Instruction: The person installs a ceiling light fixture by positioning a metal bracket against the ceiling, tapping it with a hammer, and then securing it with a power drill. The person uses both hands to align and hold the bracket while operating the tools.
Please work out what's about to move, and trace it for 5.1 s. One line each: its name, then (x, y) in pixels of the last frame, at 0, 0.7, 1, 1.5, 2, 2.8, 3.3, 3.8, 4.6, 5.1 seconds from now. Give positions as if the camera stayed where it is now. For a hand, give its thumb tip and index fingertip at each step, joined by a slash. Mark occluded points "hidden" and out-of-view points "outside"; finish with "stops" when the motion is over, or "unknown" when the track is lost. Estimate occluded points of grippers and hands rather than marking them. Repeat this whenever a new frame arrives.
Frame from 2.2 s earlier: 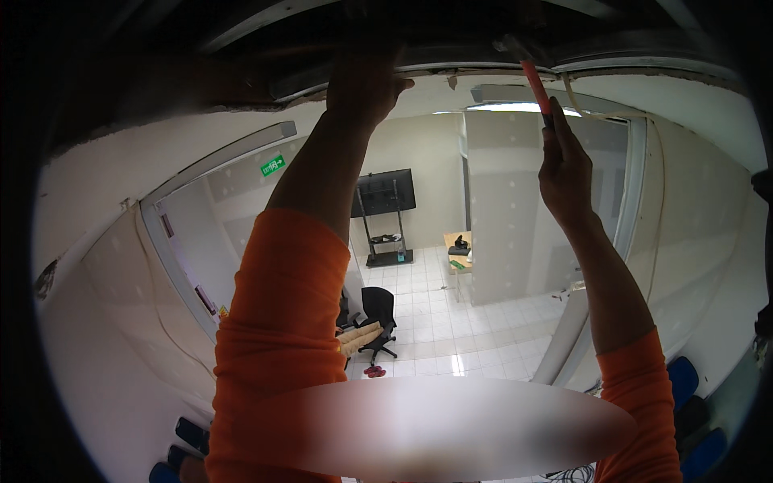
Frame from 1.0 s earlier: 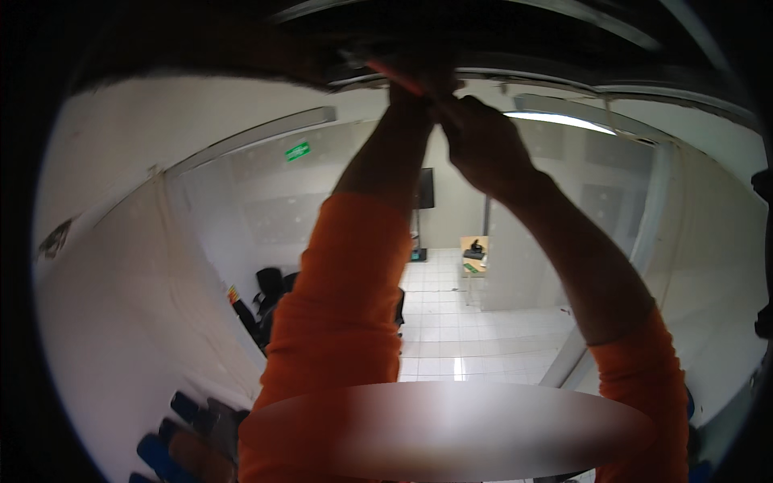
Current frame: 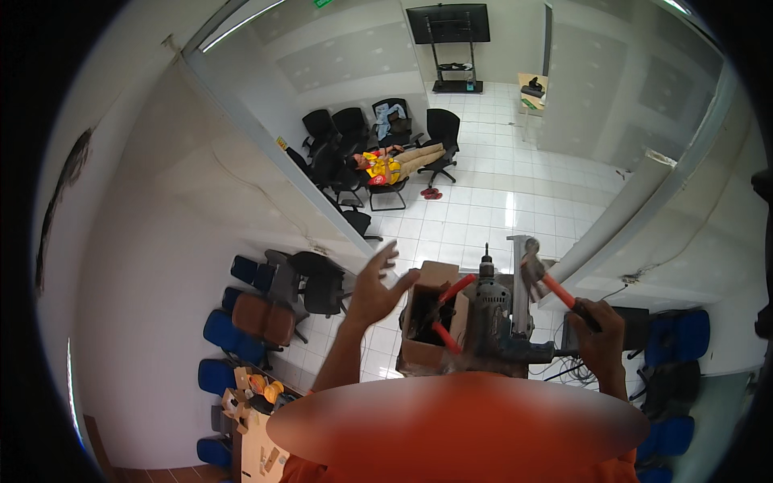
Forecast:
claw hammer with red and black handle: (559, 291) (478, 342) (518, 343) (507, 379) (493, 379) (485, 373) stops
red-handled tin snips: (440, 309) (440, 309) (429, 316) (442, 311) (399, 298) (434, 347) (449, 356) (527, 293) (526, 306) (528, 304)
left hand: (418, 273)/(395, 240) (376, 303)/(399, 292) (425, 328)/(422, 305) (439, 334)/(447, 312) (402, 300)/(413, 286) (398, 316)/(440, 317) (420, 351)/(460, 328) (477, 334)/(485, 310) (490, 363)/(487, 325) (493, 361)/(485, 331)
right hand: (574, 319)/(580, 302) (507, 358)/(510, 336) (534, 357)/(533, 350) (527, 391)/(526, 378) (514, 389)/(517, 374) (492, 375)/(493, 342) (470, 362)/(455, 326) (528, 288)/(504, 284) (538, 292)/(509, 297) (529, 299)/(505, 291)

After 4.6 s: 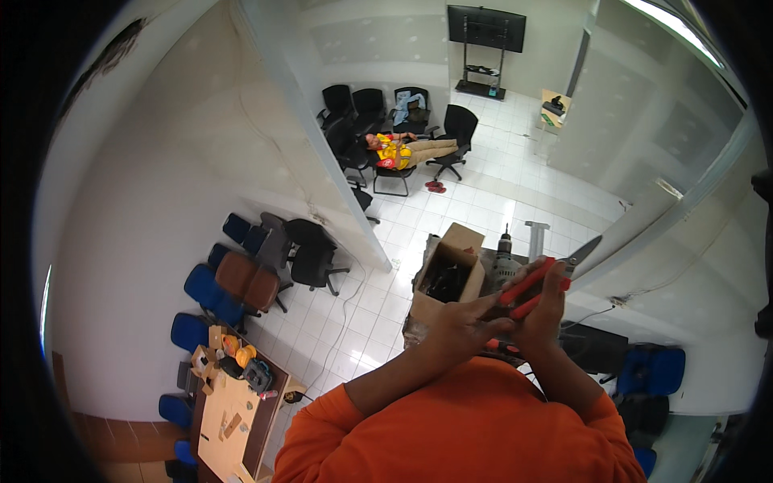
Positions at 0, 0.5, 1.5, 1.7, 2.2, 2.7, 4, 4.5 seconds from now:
red-handled tin snips: (550, 275) (551, 273) (472, 263) (473, 272) (456, 281) (464, 292) stops
corded power drill: (504, 270) (504, 270) (504, 270) (504, 270) (504, 270) (504, 270) (505, 290) (537, 272)
left hand: (509, 328)/(508, 292) (512, 326)/(505, 297) (448, 292)/(446, 289) (455, 287)/(454, 287) (444, 306)/(440, 298) (436, 282)/(438, 282) (464, 288)/(461, 283) (461, 279)/(458, 275)
right hand: (563, 263)/(534, 266) (558, 264)/(531, 259) (481, 276)/(488, 276) (482, 282)/(488, 282) (462, 317)/(454, 284) (514, 323)/(529, 274) (504, 348)/(526, 293) (530, 333)/(540, 282)

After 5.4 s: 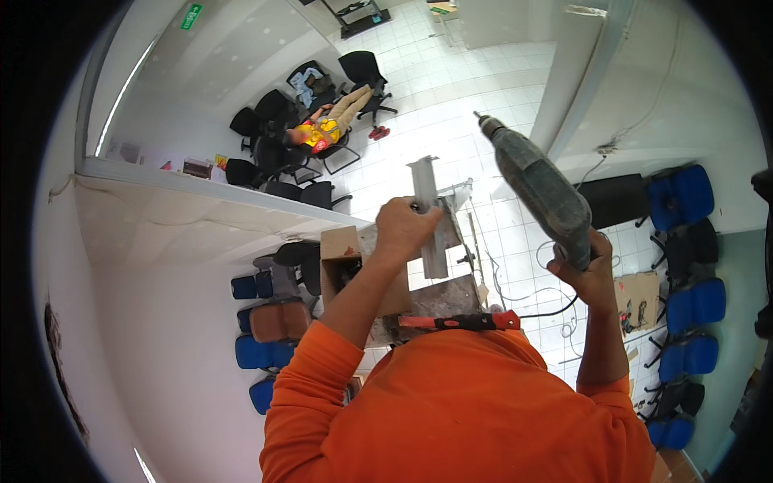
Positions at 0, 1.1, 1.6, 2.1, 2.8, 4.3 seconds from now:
corded power drill: (543, 193) (682, 461) hidden hidden (640, 135) (197, 342)
left hand: (440, 211)/(422, 214) (443, 231)/(415, 225) (445, 231)/(418, 225) (448, 230)/(414, 230) (479, 223)/(490, 207) (109, 377)/(88, 372)
right hand: (547, 269)/(558, 233) (686, 435)/(707, 397) unknown

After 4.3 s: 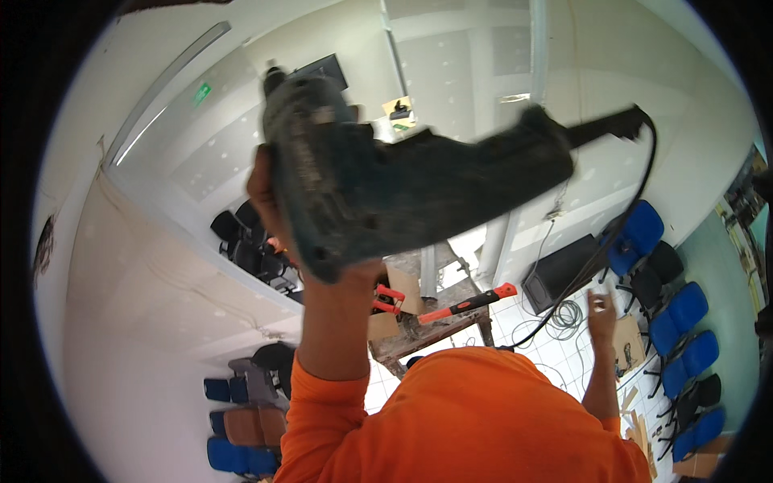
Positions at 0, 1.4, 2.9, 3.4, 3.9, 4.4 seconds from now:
corded power drill: (344, 181) (372, 159) (374, 3) outside outside outside
left hand: (260, 159)/(319, 107) (342, 150)/(366, 138) (247, 3)/outside outside outside outside
right hand: (585, 294)/(596, 279) (596, 154)/(601, 137) (391, 25)/(396, 17) (378, 6)/(383, 4) outside outside

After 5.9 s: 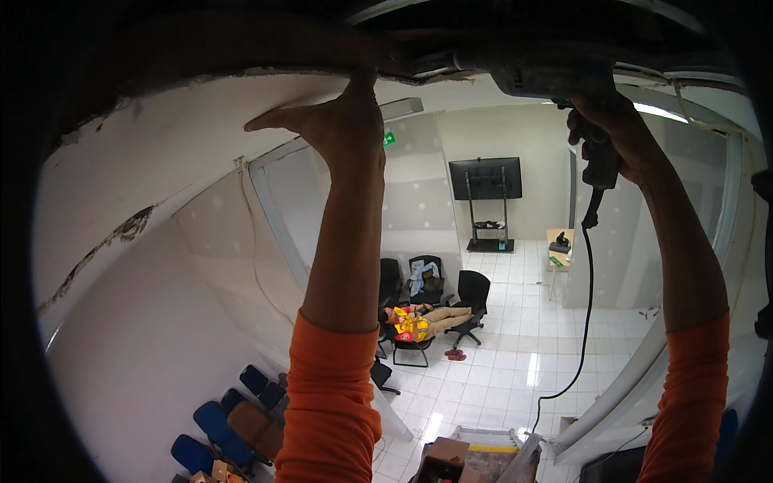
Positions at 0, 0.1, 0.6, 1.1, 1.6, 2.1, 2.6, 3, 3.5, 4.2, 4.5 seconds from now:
corded power drill: (552, 75) (552, 74) (550, 73) (548, 72) (546, 72) (540, 80) (674, 270) (705, 395) (679, 435) (649, 437) (642, 443)
left hand: (368, 75)/(249, 114) (369, 76)/(249, 116) (370, 70)/(256, 120) (369, 71)/(254, 115) (372, 71)/(253, 114) (379, 73)/(261, 120) (454, 322)/(432, 270) outside/(486, 474) (443, 464)/(447, 462) (454, 463)/(451, 464) (453, 468)/(450, 466)
right hand: (574, 99)/(570, 104) (575, 99)/(569, 101) (577, 113)/(566, 101) (568, 102)/(569, 103) (563, 106)/(568, 109) (552, 110)/(553, 104) (672, 334)/(676, 293) (678, 453)/(704, 411) (658, 480)/(678, 450) (633, 480)/(647, 452) (627, 482)/(641, 455)

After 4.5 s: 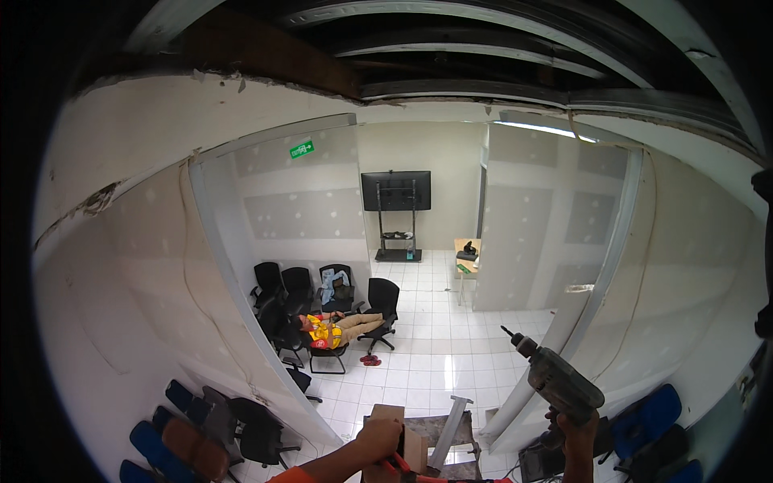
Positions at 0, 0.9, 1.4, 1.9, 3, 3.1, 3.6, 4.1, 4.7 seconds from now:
corded power drill: (562, 383) (532, 348) (532, 335) (523, 329) (534, 269) (532, 265) (504, 236) (437, 222) (416, 221)
small black screw: hidden hidden (420, 250) (456, 238) (587, 165) (588, 159) (559, 147) (491, 116) (483, 108)
left hand: (396, 437)/(393, 436) (415, 362)/(419, 365) (413, 256)/(422, 254) (442, 231)/(452, 233) (579, 175)/(573, 164) (567, 181)/(558, 159) (474, 311)/(475, 263) (454, 258)/(443, 238) (429, 266)/(419, 240)
right hand: (560, 414)/(565, 394) (527, 383)/(536, 360) (522, 371)/(540, 341) (509, 370)/(539, 333) (477, 307)/(547, 281) (474, 302)/(549, 273) (474, 283)/(525, 236) (515, 195)/(514, 179) (502, 112)/(503, 74)

